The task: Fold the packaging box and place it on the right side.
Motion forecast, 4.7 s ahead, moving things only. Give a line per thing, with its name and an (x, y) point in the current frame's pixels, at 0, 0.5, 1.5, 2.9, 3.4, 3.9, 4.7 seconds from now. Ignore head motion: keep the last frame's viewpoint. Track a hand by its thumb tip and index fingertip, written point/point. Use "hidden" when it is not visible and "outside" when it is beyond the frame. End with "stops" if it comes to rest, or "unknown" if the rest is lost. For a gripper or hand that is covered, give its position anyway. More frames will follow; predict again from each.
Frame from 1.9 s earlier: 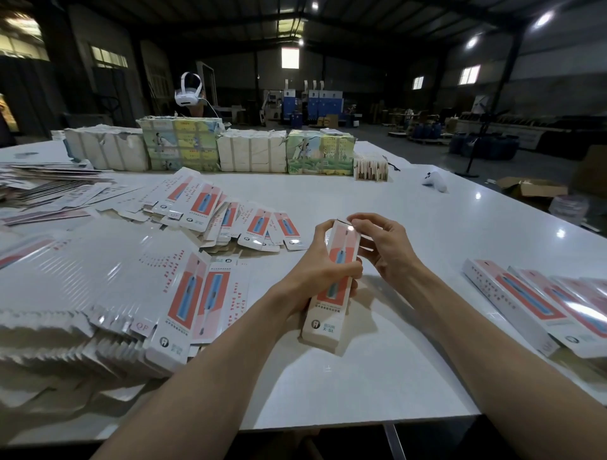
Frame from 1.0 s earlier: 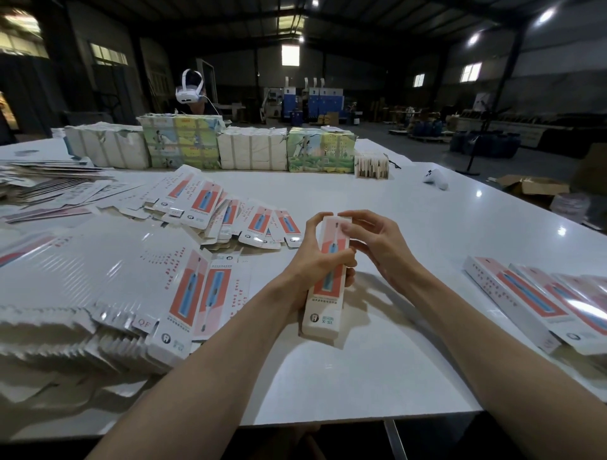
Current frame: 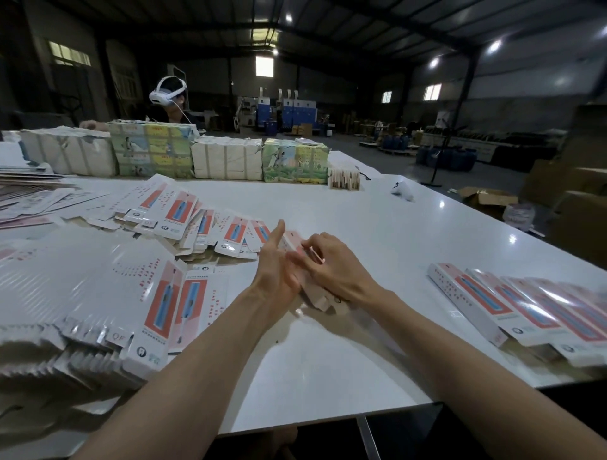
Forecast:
white and red packaging box: (305, 270) (430, 294) (471, 299) stops
white and red packaging box: hidden hidden (145, 299) (303, 260) (310, 286) (307, 287) (300, 274)
left hand: (288, 221)/(309, 238) (330, 272)/(343, 276) (322, 242)/(318, 257) (309, 230)/(308, 234) (291, 234)/(314, 258) (293, 236)/(309, 263) (285, 231)/(307, 247)
right hand: (291, 252)/(304, 252) (403, 278)/(412, 268) (328, 266)/(326, 262) (335, 243)/(328, 247) (329, 231)/(326, 227) (316, 235)/(313, 237) (311, 235)/(318, 224)

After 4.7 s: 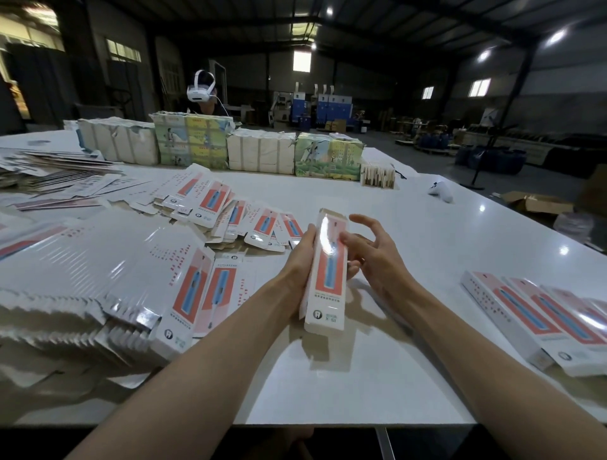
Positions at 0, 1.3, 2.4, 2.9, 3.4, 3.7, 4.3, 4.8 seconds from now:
white and red packaging box: (327, 271) (338, 281) (341, 289) (336, 285) (337, 283) (327, 273) (341, 243) (497, 306)
left hand: (315, 226)/(336, 244) (367, 272)/(342, 224) (370, 282)/(346, 219) (363, 270)/(342, 222) (363, 270)/(332, 226) (341, 255)/(330, 251) (325, 222)/(343, 237) (350, 264)/(364, 265)
right hand: (341, 232)/(349, 220) (367, 223)/(364, 215) (365, 229)/(357, 230) (357, 229)/(352, 223) (354, 229)/(349, 225) (344, 238)/(338, 227) (330, 250)/(344, 232) (464, 295)/(474, 275)

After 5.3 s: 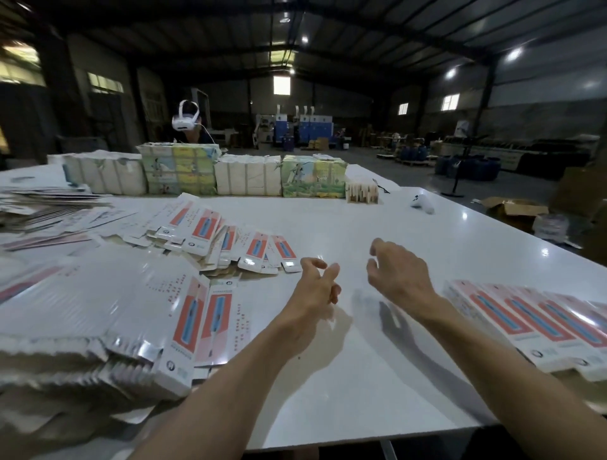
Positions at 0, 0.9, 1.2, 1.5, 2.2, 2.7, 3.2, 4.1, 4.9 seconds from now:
white and red packaging box: (173, 318) (166, 327) (167, 316) (213, 260) (320, 292) (322, 296) (323, 294) (324, 291) (325, 303)
left hand: (335, 266)/(329, 268) (206, 308)/(166, 251) (192, 287)/(167, 242) (245, 230)/(234, 227) (305, 246)/(328, 262) (302, 247)/(324, 271) (323, 243)/(345, 269) (330, 248)/(326, 243) (355, 290)/(332, 251)
right hand: (375, 259)/(376, 255) (350, 271)/(344, 272) (354, 269)/(345, 269) (349, 267)/(340, 269) (346, 252)/(343, 247) (327, 247)/(329, 252) (335, 240)/(329, 241) (333, 246)/(333, 237) (350, 254)/(339, 249)

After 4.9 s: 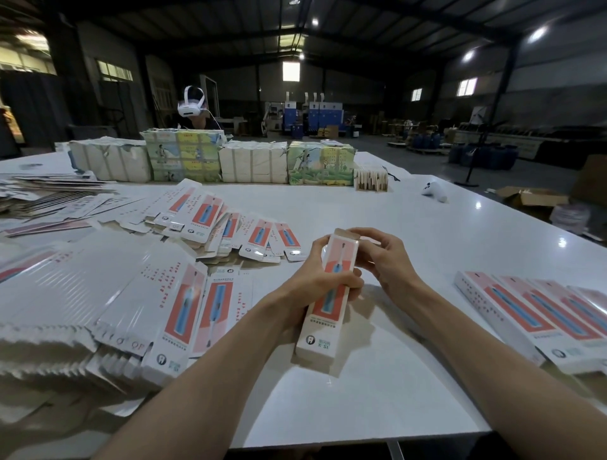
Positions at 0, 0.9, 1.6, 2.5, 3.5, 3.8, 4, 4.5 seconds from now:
white and red packaging box: (329, 294) (330, 297) (326, 293) (399, 269) (503, 312) stops
white and red packaging box: hidden hidden (155, 308) (155, 308) (155, 308) (155, 308) (164, 313) (198, 260)
left hand: (361, 281)/(337, 240) (364, 279)/(334, 227) (354, 269)/(324, 230) (340, 254)/(352, 262) (330, 270)/(347, 266) (264, 251)/(230, 229) (206, 294)/(151, 244) (214, 240)/(203, 234)
right hand: (356, 243)/(345, 237) (357, 239)/(346, 240) (341, 241)/(338, 236) (379, 274)/(391, 253) (355, 259)/(351, 251) (357, 261)/(349, 258) stops

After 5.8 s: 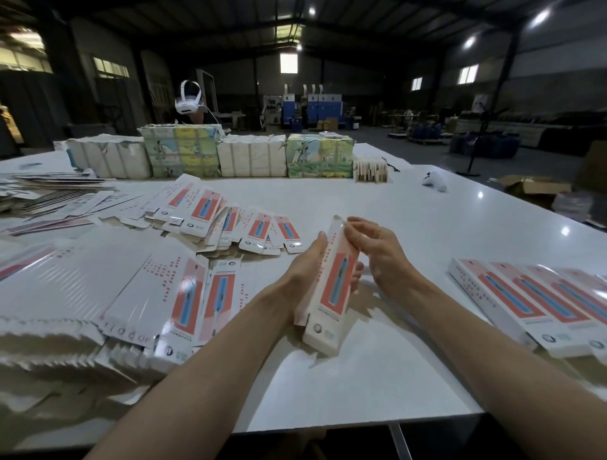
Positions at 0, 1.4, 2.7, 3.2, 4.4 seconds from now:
left hand: (323, 231)/(345, 257) (362, 250)/(327, 206) (362, 276)/(341, 231) (365, 277)/(337, 225) (348, 250)/(334, 241)
right hand: (344, 227)/(340, 234) (342, 227)/(351, 212) (357, 226)/(346, 233) (357, 232)/(346, 233) (341, 231)/(335, 220)

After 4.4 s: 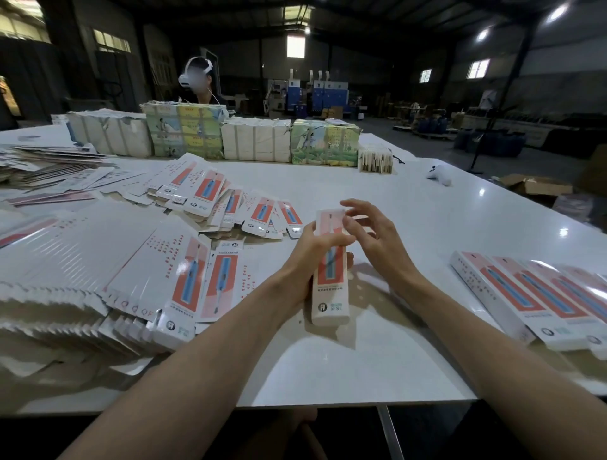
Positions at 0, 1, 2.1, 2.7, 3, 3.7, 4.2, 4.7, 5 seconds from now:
white and red packaging box: (330, 267) (472, 286) (508, 294) stops
white and red packaging box: (169, 280) (169, 280) (169, 280) (165, 284) (171, 267) (337, 264) (329, 269) (318, 271) (312, 264)
left hand: (352, 236)/(338, 227) (359, 256)/(375, 257) (360, 246)/(362, 262) (199, 269)/(155, 221) (191, 241)/(166, 201) (341, 237)/(342, 237) (320, 216)/(327, 233) (325, 203)/(344, 239) (306, 207)/(326, 232)
right hand: (347, 217)/(341, 206) (435, 269)/(448, 258) (351, 247)/(350, 242) (351, 238)/(345, 235) (353, 239)/(345, 233) (377, 215)/(370, 211) (335, 225)/(332, 222) (335, 216)/(330, 222) (327, 216)/(328, 218)

